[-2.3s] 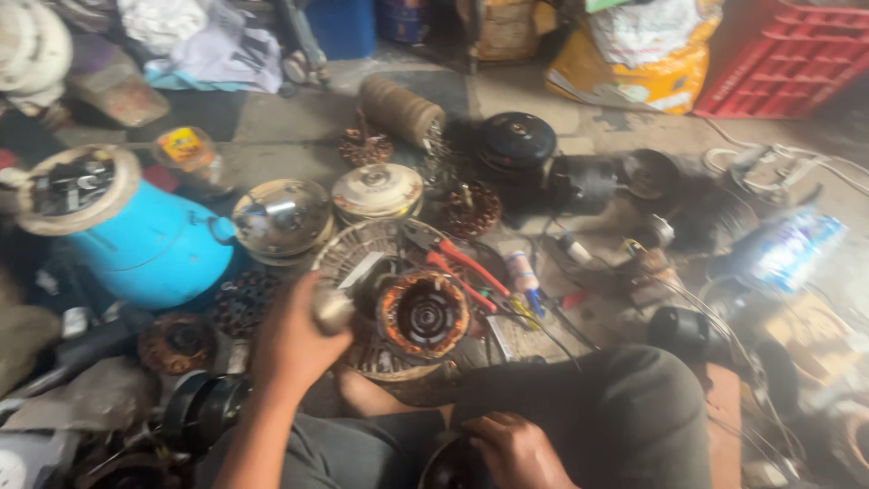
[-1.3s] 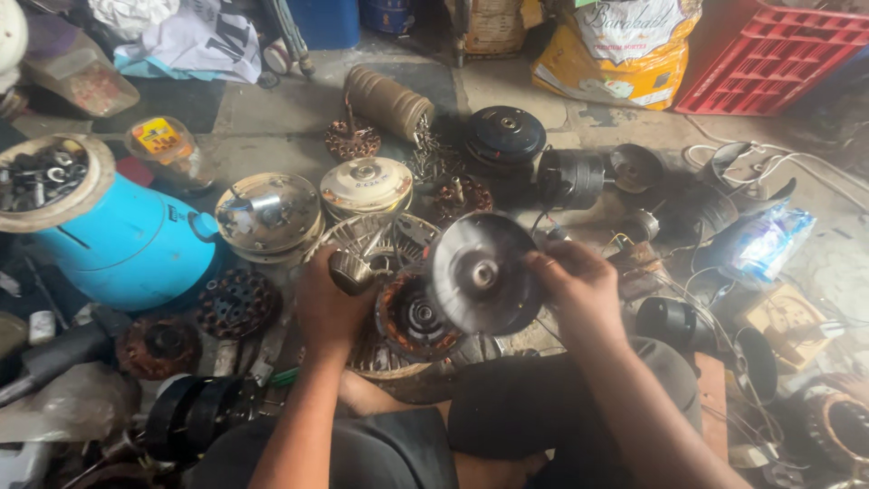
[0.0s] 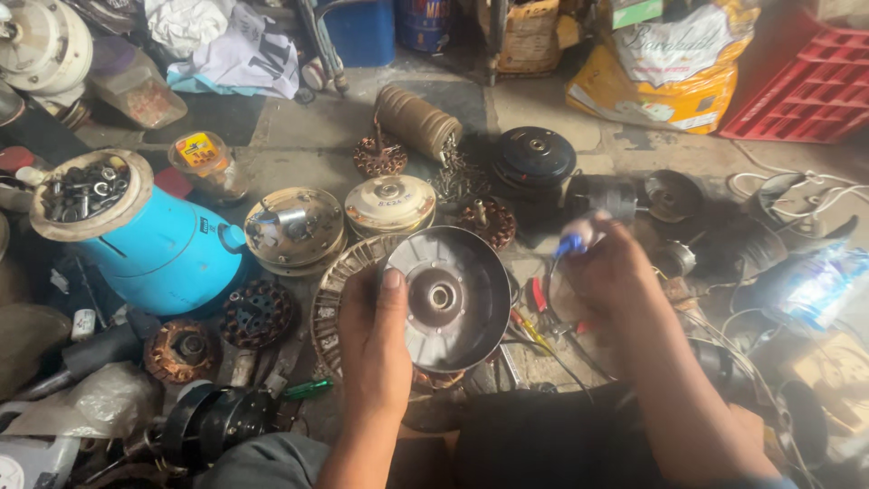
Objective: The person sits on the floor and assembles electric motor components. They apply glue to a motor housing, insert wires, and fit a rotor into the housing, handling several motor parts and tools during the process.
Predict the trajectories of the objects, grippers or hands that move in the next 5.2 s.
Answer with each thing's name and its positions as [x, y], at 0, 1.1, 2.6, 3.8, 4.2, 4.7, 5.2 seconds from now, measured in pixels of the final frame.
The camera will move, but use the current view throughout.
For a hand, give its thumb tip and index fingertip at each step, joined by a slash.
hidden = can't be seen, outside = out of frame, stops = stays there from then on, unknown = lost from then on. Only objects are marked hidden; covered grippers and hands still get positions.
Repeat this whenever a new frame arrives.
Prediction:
black round motor housing cover: [440, 297] [445, 338] [280, 354] [285, 351] [304, 368] [317, 383] [305, 391]
white glue bottle with blue nozzle: [581, 236] [560, 336] [468, 243] [397, 262] [368, 323] [410, 346] [452, 340]
left hand: [392, 276]/[402, 267] [401, 335]/[397, 300] [210, 381]/[232, 356] [222, 374]/[238, 358] [248, 392]/[259, 360] [249, 412]/[258, 366] [235, 433]/[235, 355]
right hand: [598, 214]/[589, 217] [520, 381]/[606, 327] [464, 232]/[463, 231] [377, 275]/[401, 232] [350, 345]/[382, 294] [398, 367]/[435, 307] [439, 371]/[482, 289]

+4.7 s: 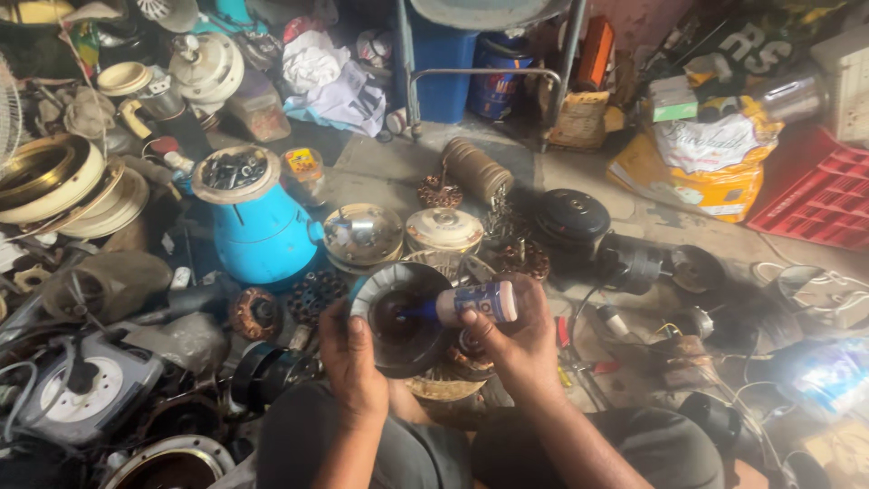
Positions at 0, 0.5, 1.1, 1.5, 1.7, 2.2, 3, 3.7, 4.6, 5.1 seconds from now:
black round motor housing cover: [401, 318] [411, 298] [382, 293] [390, 301] [390, 301] [510, 300] [617, 343] [579, 357] [489, 398] [515, 410]
metal rotor with shaft: [437, 293] [437, 293] [437, 293] [437, 293] [437, 293] [437, 293] [359, 285] [461, 378] [445, 395] [466, 402]
white glue bottle with blue nozzle: [474, 304] [518, 288] [651, 286] [593, 284] [591, 288] [583, 288] stops
left hand: [355, 321]/[358, 299] [367, 309]/[364, 269] [319, 288]/[336, 269] [323, 269]/[338, 265] [327, 264]/[338, 262] [471, 264]/[477, 252] [387, 296]/[376, 278] [492, 403]/[484, 338] [468, 411]/[462, 362] [485, 421]/[482, 374]
right hand: [467, 311]/[498, 278] [507, 302]/[543, 257] [672, 287]/[647, 286] [578, 285]/[599, 279] [575, 292]/[592, 283] [597, 294]/[525, 293] [599, 359]/[614, 327] [646, 398]/[584, 343] [535, 449]/[507, 371] [583, 398]/[545, 351]

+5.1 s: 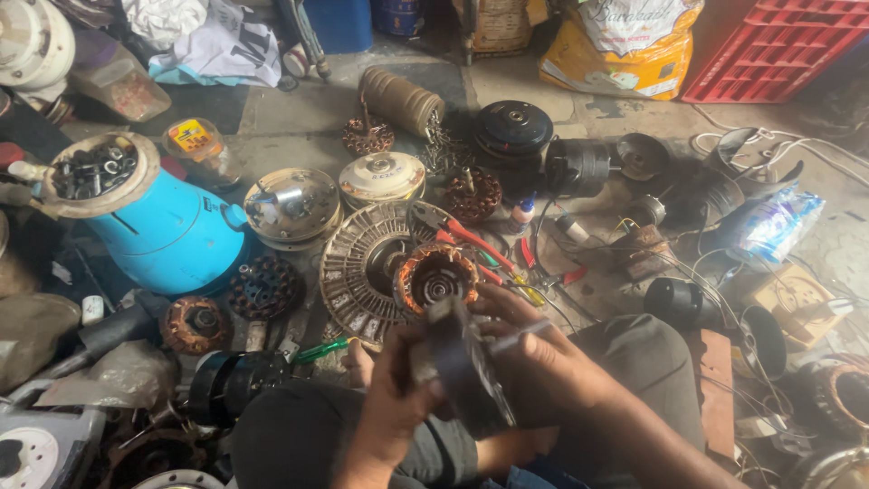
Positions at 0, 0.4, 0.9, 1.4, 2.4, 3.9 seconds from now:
black round motor housing cover: [468, 367] [551, 381] [476, 262] [420, 275] [428, 274] [432, 283]
copper-wound stator in housing: [437, 283] [437, 283] [434, 286] [434, 303] [436, 310] [420, 301]
left hand: [440, 388]/[429, 337] [506, 369]/[503, 348] [464, 330]/[384, 276] [461, 323]/[384, 274] [461, 330]/[392, 275] [432, 340]/[395, 251]
right hand: [531, 338]/[487, 295] [574, 336]/[534, 322] [498, 223]/[470, 195] [423, 251]/[400, 227] [414, 281]/[422, 218] [434, 262]/[418, 218]

